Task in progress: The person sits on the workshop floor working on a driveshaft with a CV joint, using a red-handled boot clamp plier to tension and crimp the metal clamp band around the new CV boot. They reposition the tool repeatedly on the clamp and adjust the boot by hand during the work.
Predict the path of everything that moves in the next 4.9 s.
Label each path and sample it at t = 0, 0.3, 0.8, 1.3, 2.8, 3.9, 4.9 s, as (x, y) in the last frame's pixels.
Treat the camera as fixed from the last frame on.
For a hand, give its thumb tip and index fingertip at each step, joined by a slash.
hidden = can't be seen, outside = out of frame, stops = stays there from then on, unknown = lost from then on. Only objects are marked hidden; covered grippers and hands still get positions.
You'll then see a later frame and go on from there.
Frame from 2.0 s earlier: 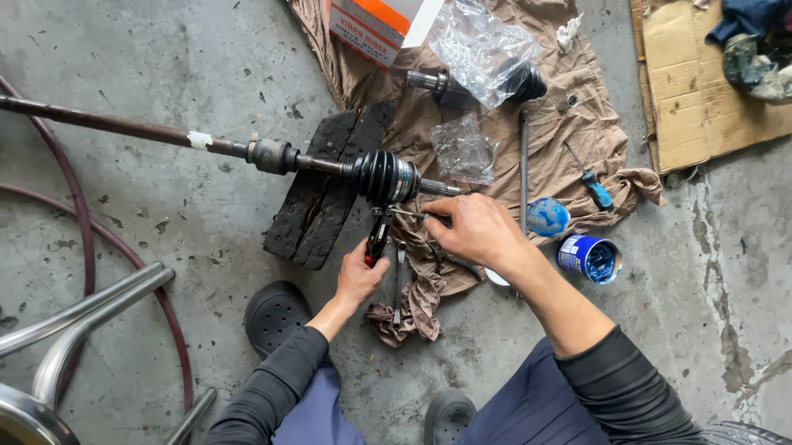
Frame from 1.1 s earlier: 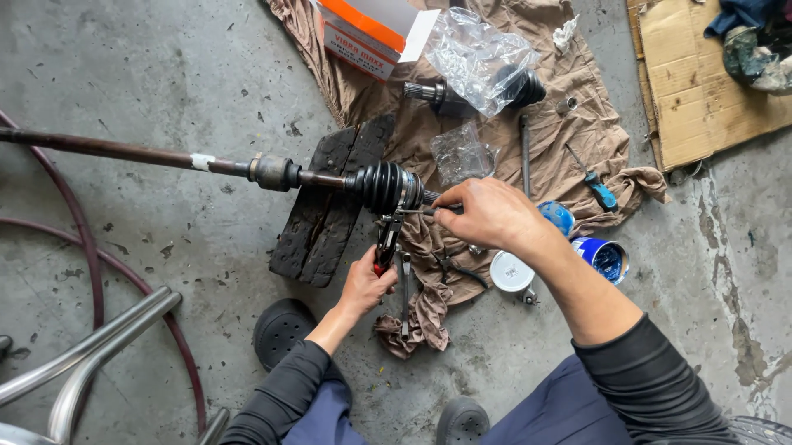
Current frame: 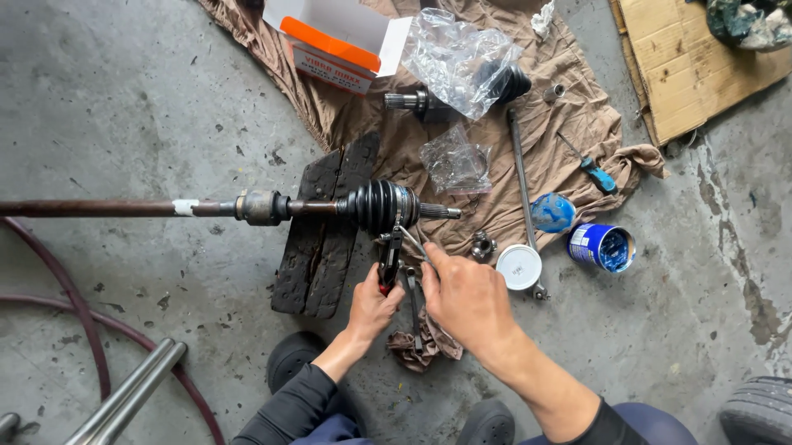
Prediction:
driveshaft with CV joint and black boot: (261, 208) (261, 208) (261, 208) (261, 208) (261, 208) (261, 208) (239, 198)
red-handled boot clamp tool: (390, 265) (388, 267) (386, 268) (380, 259) (382, 260) (384, 281) (380, 294)
small black-handled ratchet: (420, 248) (413, 252) (405, 250) (400, 243) (399, 254) (413, 220) hidden
left hand: (401, 282)/(395, 272) (403, 283)/(397, 274) (406, 284)/(397, 277) (406, 292)/(389, 281) (408, 295)/(399, 280) (401, 291)/(392, 301) (399, 300)/(390, 307)
right hand: (424, 266)/(428, 244) (415, 275)/(421, 250) (406, 276)/(412, 246) (400, 271)/(406, 241) (399, 269)/(402, 241) (416, 249)/(416, 224) (403, 193)/(396, 183)

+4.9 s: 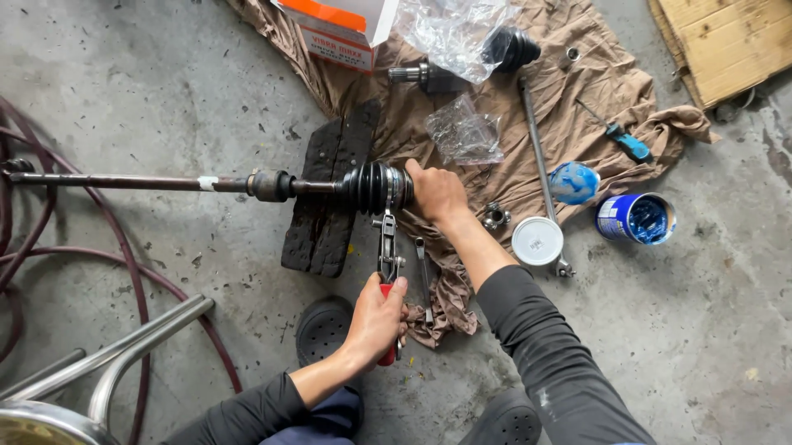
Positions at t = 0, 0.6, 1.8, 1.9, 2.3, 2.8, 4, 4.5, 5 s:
driveshaft with CV joint and black boot: (270, 185) (261, 174) (261, 178) (261, 179) (263, 175) (258, 177) (259, 181) stops
red-handled boot clamp tool: (387, 272) (383, 259) (383, 246) (383, 245) (381, 196) (378, 171) (360, 185) (389, 138) (408, 115)
left hand: (405, 279)/(398, 287) (399, 265)/(396, 278) (397, 246)/(394, 252) (397, 233)/(393, 236) (396, 176)/(404, 174) (379, 146)/(397, 168) (388, 203)/(374, 189) (420, 142)/(378, 133) (449, 101)/(431, 113)
right hand: (422, 179)/(414, 169) (416, 170)/(412, 171) (409, 167)/(408, 169) (408, 168)/(408, 168) (406, 168)/(406, 167) (408, 167)/(407, 166) (406, 172)/(403, 170) stops

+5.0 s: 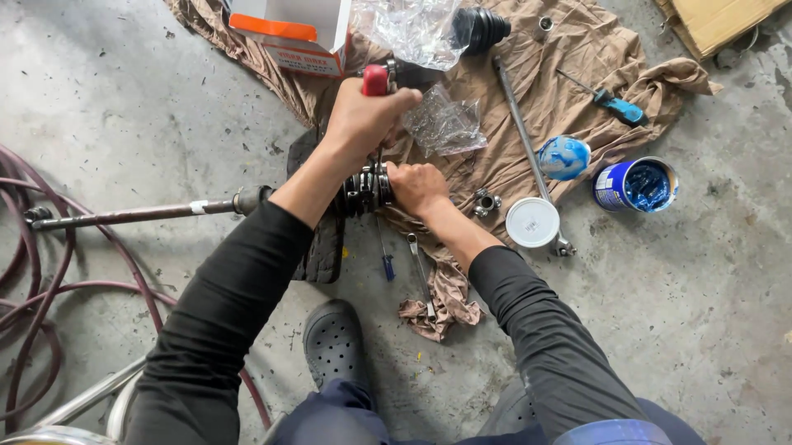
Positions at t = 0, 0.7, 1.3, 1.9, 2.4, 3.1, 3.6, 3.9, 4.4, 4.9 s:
driveshaft with CV joint and black boot: (251, 203) (236, 209) (257, 228) (262, 224) (254, 221) (244, 211) stops
red-handled boot clamp tool: (376, 117) (366, 124) (371, 139) (379, 138) (375, 138) (368, 134) stops
left hand: (416, 97)/(399, 112) (393, 71)/(389, 81) (392, 96)/(386, 107) (404, 102)/(399, 110) (397, 99)/(387, 107) (390, 82)/(380, 98) (387, 79)/(379, 101) (384, 81)/(387, 104) (383, 82)/(391, 92) (383, 87)/(391, 95)
right hand: (399, 172)/(398, 173) (402, 182)/(396, 179) (408, 201)/(398, 187) (414, 207)/(403, 192) (410, 205)/(398, 190) (397, 189)/(397, 175) (377, 139)/(381, 144) (375, 134)/(383, 141) (373, 130)/(369, 135) (374, 129)/(368, 145)

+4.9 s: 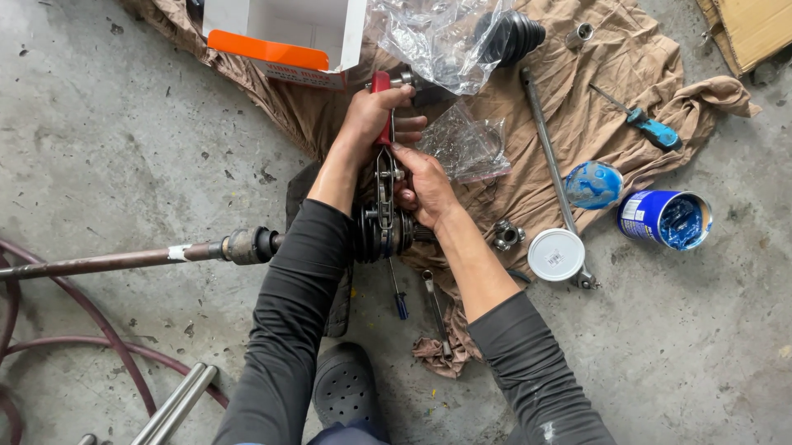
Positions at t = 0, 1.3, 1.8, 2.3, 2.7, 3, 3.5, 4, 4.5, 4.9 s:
red-handled boot clamp tool: (384, 146) (380, 147) (383, 147) (384, 147) (386, 141) (380, 138) (384, 139) (385, 131) (393, 126) (385, 119)
left hand: (406, 86)/(411, 91) (394, 100)/(400, 108) (393, 96)/(396, 104) (397, 96)/(394, 101) (381, 75)/(388, 89) (403, 227)/(369, 196) (402, 245)/(375, 200) (393, 252)/(362, 208) (371, 253)/(360, 206) (360, 251)/(347, 213)
right hand: (397, 141)/(390, 159) (402, 179)/(387, 151) (393, 179)/(387, 159) (400, 173)/(398, 149) (382, 151)/(376, 146) (381, 142)/(377, 154) (385, 139)/(379, 153) (387, 133)/(378, 148) (396, 125)/(382, 135) (389, 119)/(376, 132)

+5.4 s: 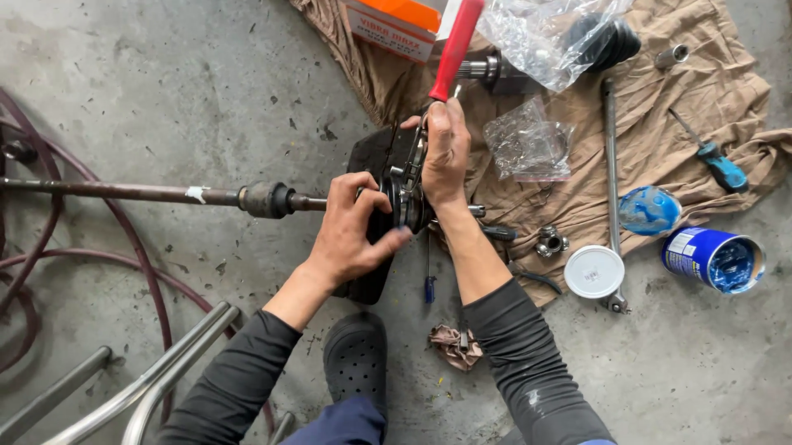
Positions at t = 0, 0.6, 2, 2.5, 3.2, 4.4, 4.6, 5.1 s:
driveshaft with CV joint and black boot: (266, 200) (262, 210) (279, 223) stops
red-handled boot clamp tool: (436, 104) (410, 108) (412, 145) (409, 138) (384, 143) (395, 142) (394, 141) (418, 140)
silver ring wrench: hidden hidden hidden hidden hidden (483, 220) (491, 234) (482, 218)
left hand: (401, 236)/(381, 206) (387, 183)/(374, 170) (415, 152)/(392, 188) (429, 129)/(430, 126) (406, 134)/(416, 133) (423, 146)/(418, 157) (421, 146)/(416, 157) (440, 144)/(432, 149)
right hand: (440, 106)/(424, 117) (412, 110)/(398, 125) (421, 152)/(404, 153) (428, 145)/(411, 126) (418, 143)/(415, 101) (460, 211)/(474, 209) (464, 203)/(449, 220) (453, 200)/(443, 203)

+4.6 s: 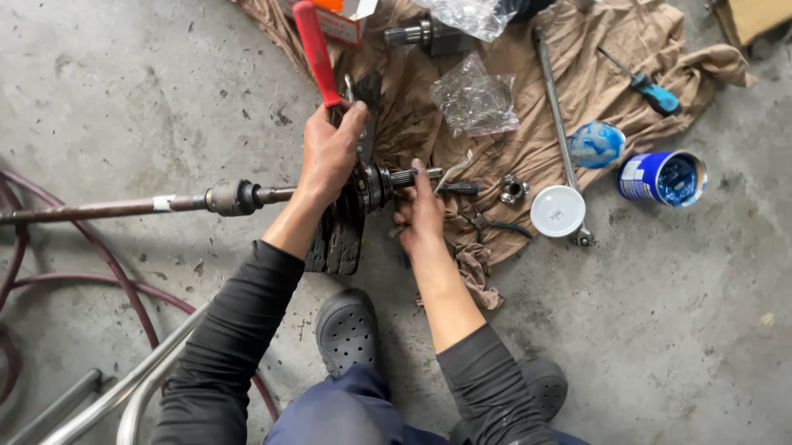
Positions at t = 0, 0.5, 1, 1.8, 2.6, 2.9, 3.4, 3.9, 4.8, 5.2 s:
red-handled boot clamp tool: (334, 109) (357, 105) (336, 104) (335, 97) (334, 88) (334, 88) (335, 101) (333, 100) (333, 126) (335, 101)
silver ring wrench: (441, 183) (430, 166) (431, 161) (440, 186) (431, 254) (423, 237) (432, 247) (432, 245) (438, 256) (402, 226)
left hand: (360, 110)/(360, 122) (379, 105)/(373, 113) (360, 102)/(353, 114) (357, 99)/(351, 110) (355, 96)/(349, 106) (356, 96)/(349, 104) (349, 93)/(344, 108) (350, 93)/(348, 106) (351, 97)/(346, 108) (355, 103)/(350, 110)
right hand: (417, 165)/(407, 185) (406, 163)/(397, 167) (403, 161)/(399, 164) (434, 208)/(434, 199) (426, 255)/(419, 251) (415, 245)/(413, 250) (418, 242)/(417, 247) (415, 241)/(412, 238) (428, 255)/(426, 245) (420, 245)/(417, 249)

